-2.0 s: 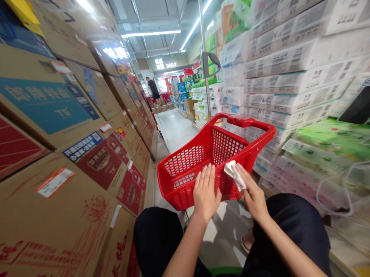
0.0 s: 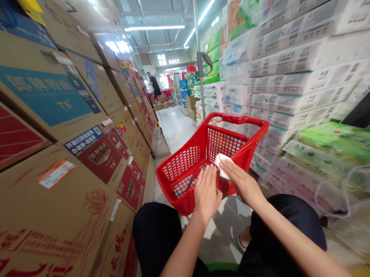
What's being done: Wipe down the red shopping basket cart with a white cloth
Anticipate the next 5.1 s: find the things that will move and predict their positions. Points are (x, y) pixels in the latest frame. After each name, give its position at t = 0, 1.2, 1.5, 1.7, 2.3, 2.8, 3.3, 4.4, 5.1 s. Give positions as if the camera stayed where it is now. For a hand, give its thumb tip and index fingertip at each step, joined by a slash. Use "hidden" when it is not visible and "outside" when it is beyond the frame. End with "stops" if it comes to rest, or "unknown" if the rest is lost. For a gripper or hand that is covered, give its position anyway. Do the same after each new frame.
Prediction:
white cloth: (223, 165) (231, 156) (219, 170) (231, 159) (230, 158) (230, 158) (229, 159) (218, 168) (202, 182)
left hand: (216, 190)/(217, 168) (209, 194)/(212, 171) (210, 195)/(212, 171) (206, 198)/(206, 176) (201, 200)/(204, 176) (203, 199)/(205, 174) (204, 198)/(206, 174) (200, 199)/(197, 175) (198, 198)/(195, 175)
right hand: (234, 176)/(223, 163) (242, 170)/(231, 156) (230, 181)/(219, 168) (242, 172)/(230, 158) (239, 171)/(227, 156) (240, 172)/(228, 157) (239, 172)/(228, 158) (228, 180)/(215, 167) (213, 193)/(199, 182)

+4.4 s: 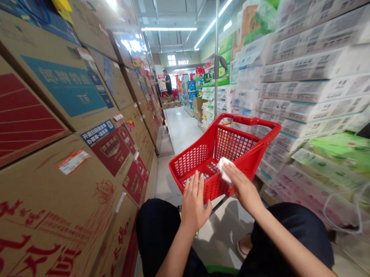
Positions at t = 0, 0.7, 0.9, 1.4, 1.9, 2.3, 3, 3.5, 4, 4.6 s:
red shopping cart: (221, 162) (221, 161) (221, 161) (221, 161) (219, 162) (220, 161) (217, 158) (216, 158) (218, 157) (216, 154)
white cloth: (225, 169) (209, 182) (231, 163) (229, 165) (206, 182) (226, 173) (215, 192) (215, 189) (218, 187) (224, 168)
left hand: (205, 199)/(204, 175) (203, 198)/(202, 174) (204, 199)/(202, 174) (200, 195)/(197, 173) (200, 197)/(196, 176) (218, 206)/(216, 181) (212, 200)/(206, 177) (211, 201)/(207, 177) (213, 202)/(211, 178) (210, 184)/(207, 167)
right hand: (235, 183)/(223, 168) (220, 194)/(206, 181) (240, 176)/(229, 161) (238, 177)/(226, 164) (222, 193)/(205, 181) (234, 185)/(223, 171) (227, 202)/(211, 190) (226, 199)/(210, 187) (229, 199)/(215, 187) (233, 181)/(221, 168)

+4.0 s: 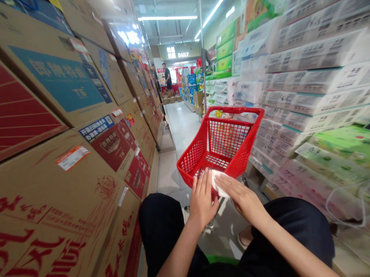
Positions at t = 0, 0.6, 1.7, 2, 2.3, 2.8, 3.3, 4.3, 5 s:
red shopping cart: (219, 152) (217, 149) (215, 148) (215, 148) (213, 146) (209, 148) (213, 148) (216, 148) (217, 148)
white cloth: (219, 182) (226, 163) (246, 165) (238, 168) (239, 153) (240, 167) (223, 175) (246, 165) (241, 170)
left hand: (214, 197)/(212, 173) (211, 179)/(208, 162) (227, 190)/(228, 168) (227, 191)/(228, 170) (227, 191)/(228, 170) (223, 193)/(224, 169) (219, 187)/(219, 165) (226, 185)/(226, 163) (229, 185)/(227, 163)
right hand: (231, 194)/(217, 182) (235, 176)/(223, 163) (253, 181)/(243, 166) (245, 179)/(235, 166) (248, 155)/(238, 147) (250, 182)/(238, 169) (227, 188)/(218, 174) (251, 176)/(241, 162) (247, 184)/(238, 169)

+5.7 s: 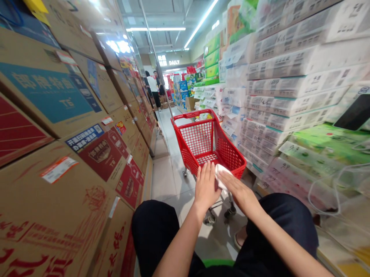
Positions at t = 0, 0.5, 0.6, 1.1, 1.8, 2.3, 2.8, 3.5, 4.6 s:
white cloth: (222, 175) (225, 174) (231, 168) (243, 159) (228, 170) (234, 168) (243, 162) (248, 168) (258, 167)
left hand: (218, 187)/(214, 164) (221, 186)/(217, 164) (221, 186)/(217, 164) (215, 172)/(214, 156) (223, 178)/(220, 158) (225, 181)/(223, 156) (210, 170)/(213, 153) (221, 174)/(223, 153) (227, 177)/(230, 157)
right hand: (230, 189)/(219, 176) (233, 188)/(222, 175) (241, 181)/(230, 167) (252, 170)/(241, 158) (234, 185)/(225, 171) (239, 180)/(229, 165) (250, 173)/(241, 161) (251, 180)/(244, 165) (262, 177)/(259, 162)

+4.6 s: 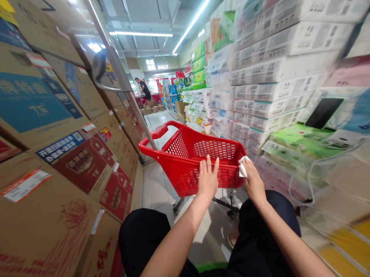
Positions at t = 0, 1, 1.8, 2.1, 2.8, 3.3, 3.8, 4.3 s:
red shopping cart: (197, 160) (190, 164) stops
white cloth: (243, 166) (218, 166) (235, 159) (215, 164) (229, 160) (228, 160) (231, 161) (228, 161)
left hand: (216, 178)/(218, 158) (211, 178)/(214, 160) stops
right hand: (248, 176)/(244, 161) (222, 179)/(214, 163) (238, 170)/(233, 154) (222, 176)/(212, 161) (233, 167)/(226, 154) (233, 167)/(225, 154) (235, 168)/(228, 155) (234, 170)/(225, 157)

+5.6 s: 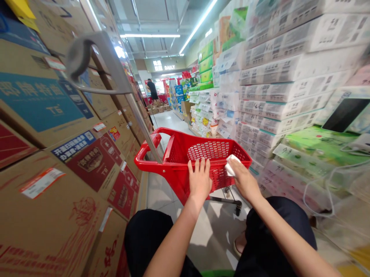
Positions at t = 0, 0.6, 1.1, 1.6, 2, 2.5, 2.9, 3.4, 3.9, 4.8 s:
red shopping cart: (196, 165) (197, 164) (198, 164) (199, 164) (199, 166) (201, 164) (201, 164) (204, 163) (202, 163) (200, 164)
white cloth: (231, 165) (215, 169) (218, 167) (219, 168) (222, 168) (236, 163) (218, 166) (214, 165) (215, 160) (197, 164)
left hand: (209, 177)/(208, 160) (210, 177)/(211, 160) (213, 177)/(212, 160) (213, 178)/(213, 161) (214, 178)/(214, 161) (201, 174)/(199, 158) (200, 174)/(199, 158) (204, 172)/(205, 156) (196, 169)/(196, 152) (192, 171)/(189, 154)
right hand: (236, 176)/(227, 160) (224, 180)/(212, 164) (226, 177)/(214, 163) (226, 177)/(214, 162) (232, 177)/(220, 162) (241, 173)/(232, 157) (226, 177)/(214, 161) (222, 174)/(210, 160) (221, 169)/(210, 156) (204, 173)/(193, 159)

